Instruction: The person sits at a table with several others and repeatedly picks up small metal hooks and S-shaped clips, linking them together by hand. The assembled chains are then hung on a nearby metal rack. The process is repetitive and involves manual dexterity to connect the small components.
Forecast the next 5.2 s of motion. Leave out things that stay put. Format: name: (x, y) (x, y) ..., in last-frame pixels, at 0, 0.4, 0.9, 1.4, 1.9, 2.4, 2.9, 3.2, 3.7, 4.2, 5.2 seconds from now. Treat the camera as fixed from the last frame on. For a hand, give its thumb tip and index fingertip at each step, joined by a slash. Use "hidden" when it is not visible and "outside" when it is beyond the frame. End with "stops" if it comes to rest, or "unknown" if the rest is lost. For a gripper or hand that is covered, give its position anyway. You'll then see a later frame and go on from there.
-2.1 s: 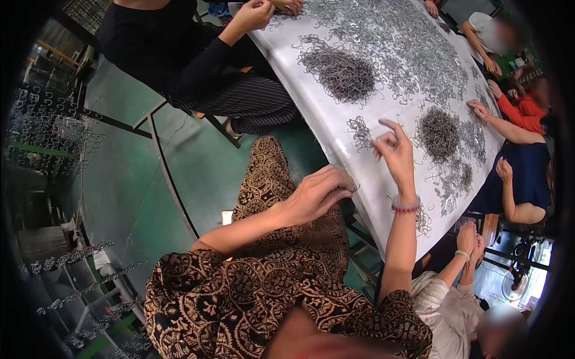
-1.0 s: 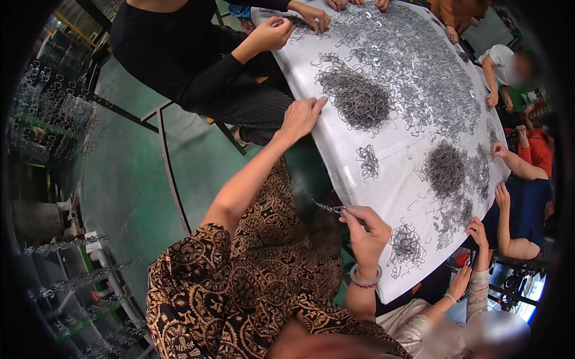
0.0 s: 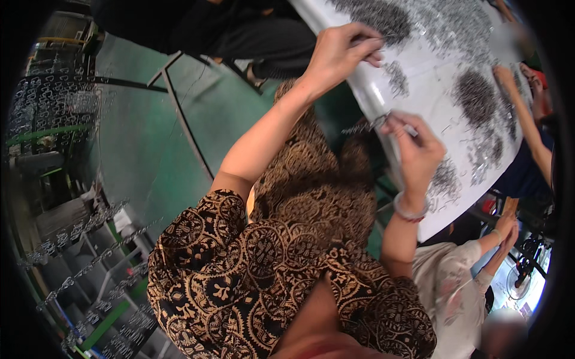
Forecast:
chain of linked metal hooks and clips: (363, 127) (396, 101) (371, 103) (370, 107) (388, 107) (386, 117) (384, 124) (389, 139) (384, 149) (392, 137) (115, 311)
dark wire S-hook: (381, 39) (401, 93) hidden hidden hidden hidden hidden hidden hidden hidden hidden
flat silver metal clip: hidden hidden hidden hidden (406, 84) (395, 108) (397, 122) (397, 136) (390, 139) (392, 133) hidden
dark wire S-hook: hidden hidden hidden hidden hidden hidden hidden (355, 24) (409, 85) (396, 113) hidden
left hand: (379, 41)/(378, 39) (394, 98)/(394, 87) (364, 88)/(368, 86) (361, 101)/(363, 98) (378, 108)/(381, 102) (369, 101)/(367, 73) (346, 25)/(344, 21) (355, 12)/(357, 17) (401, 90)/(400, 86) (384, 124)/(385, 117) unknown
right hand: (393, 124)/(391, 117) (403, 103)/(402, 93) (438, 81)/(437, 70) (448, 67)/(447, 61) (411, 90)/(409, 79) (398, 118)/(409, 106) (401, 130)/(408, 121) (401, 142)/(407, 134) (393, 150)/(401, 139) (388, 140)/(398, 137) (336, 57)/(332, 55)

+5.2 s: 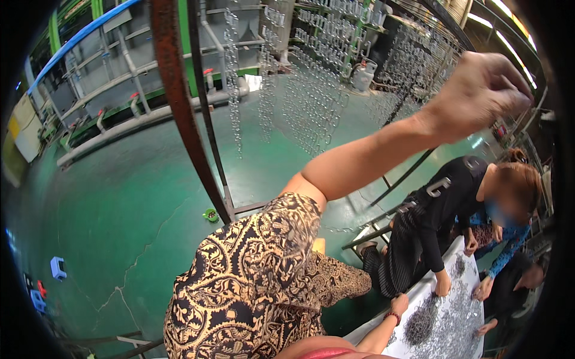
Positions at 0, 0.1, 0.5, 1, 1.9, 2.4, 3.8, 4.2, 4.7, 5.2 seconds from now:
chain of linked metal hooks and clips: (421, 154) (413, 126) (369, 33) (329, 13) hidden hidden hidden hidden hidden hidden
left hand: (523, 107)/(521, 96) (493, 82)/(491, 72) (372, 15)/(346, 1) outside (313, 2)/outside (383, 297)/(403, 273) (302, 227)/(303, 226) (309, 234)/(309, 229) (316, 233)/(314, 240) (317, 238)/(314, 241)
right hand: (396, 299)/(396, 296) (396, 299)/(396, 297) (399, 300)/(399, 297) (398, 301)/(398, 299) (397, 297)/(399, 294) (386, 298)/(387, 296) (391, 283)/(390, 280) (391, 285)/(389, 284) (396, 303)/(395, 303) (364, 271)/(364, 271)

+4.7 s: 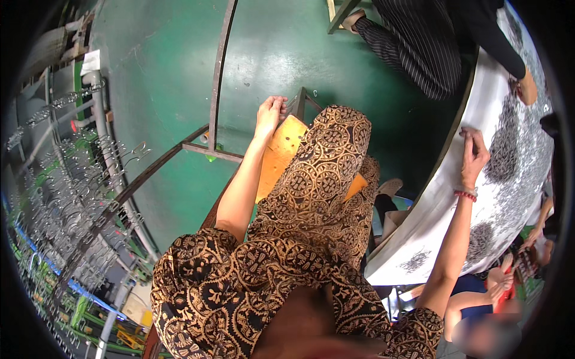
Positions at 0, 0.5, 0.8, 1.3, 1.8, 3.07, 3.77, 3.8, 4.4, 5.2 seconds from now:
flat silver metal clip: hidden (312, 77) (312, 77) hidden hidden (330, 93) (355, 106) (356, 108) (353, 97) (450, 246)
left hand: (277, 95)/(286, 101) (278, 135)/(280, 134) (266, 152)/(270, 151) (265, 146)/(273, 157) (267, 146)/(272, 155) (268, 148)/(275, 165) (266, 154)/(274, 160) (264, 152)/(273, 159) (268, 127)/(271, 131) (507, 159)/(509, 152)
right hand: (468, 133)/(465, 129) (388, 91)/(387, 86) (347, 90)/(342, 78) (322, 96)/(319, 96) (331, 96)/(329, 95) (337, 95)/(335, 93) (356, 108)/(360, 107) (358, 108)/(363, 108) (354, 100)/(350, 98) (442, 248)/(453, 234)

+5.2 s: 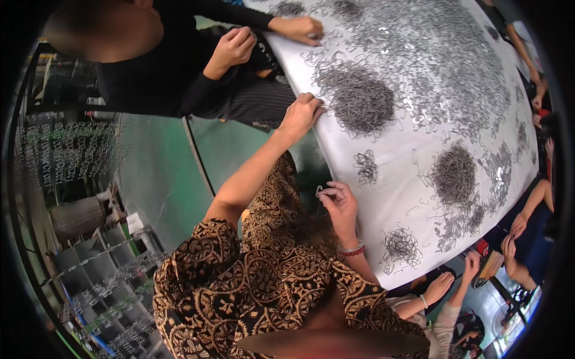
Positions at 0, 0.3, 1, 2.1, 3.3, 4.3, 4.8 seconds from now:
flat silver metal clip: (319, 191) (328, 203) (332, 220) (324, 222) hidden hidden hidden
dark wire S-hook: hidden hidden hidden hidden (326, 169) (308, 180) (335, 189)
flat silver metal clip: hidden hidden hidden hidden hidden (410, 96) (342, 186)
left hand: (323, 109)/(320, 105) (325, 100)/(319, 96) (308, 52)/(306, 47) (312, 78)/(309, 77) (320, 175)/(320, 170) (302, 185)/(302, 181) (329, 192)/(330, 186)
right hand: (322, 196)/(328, 183) (328, 209)/(337, 199) (330, 227)/(335, 219) (326, 226)/(335, 214) (373, 167)/(380, 155) (407, 94)/(409, 87) (344, 180)/(343, 167)

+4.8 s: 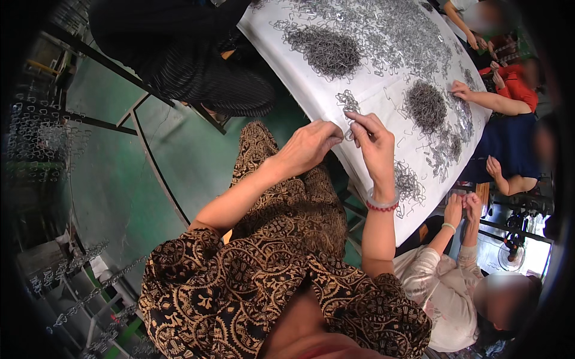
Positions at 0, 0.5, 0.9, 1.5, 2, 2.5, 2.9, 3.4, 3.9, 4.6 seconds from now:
left hand: (337, 141)/(337, 134) (312, 112)/(318, 103) (306, 75)/(310, 74) (291, 63)/(293, 61) (387, 149)/(386, 150) (358, 110)/(363, 110) (358, 110)/(356, 110) (372, 93)/(378, 91) (362, 59)/(363, 58) (343, 152)/(349, 146)
right hand: (351, 126)/(348, 114) (349, 139)/(348, 134) (331, 156)/(329, 149) (322, 176)/(324, 170) (319, 186)/(321, 179) (323, 187)/(325, 177) (322, 186)/(323, 180) (327, 184)/(328, 176) (325, 161)/(326, 155) (349, 157)/(350, 149)

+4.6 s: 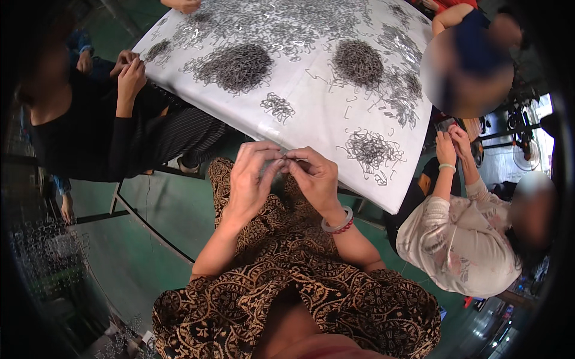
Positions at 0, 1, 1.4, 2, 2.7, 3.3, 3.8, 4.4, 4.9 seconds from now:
flat silver metal clip: hidden hidden (296, 71) (272, 146) (263, 162) (260, 165) (252, 160) hidden hidden
left hand: (277, 162)/(277, 154) (234, 147)/(235, 147) (236, 150)/(235, 147) (266, 161)/(265, 153) (257, 85)/(260, 84) (227, 81)/(224, 75) (247, 159)/(243, 157) (243, 164)/(237, 164) (237, 162)/(233, 162)
right hand: (287, 163)/(284, 155) (306, 67)/(303, 58) (295, 79)/(294, 73) (275, 153)/(276, 133) (270, 166)/(268, 156) (264, 171)/(261, 158) (257, 167)/(257, 157) (309, 68)/(309, 59) (310, 57)/(309, 50)

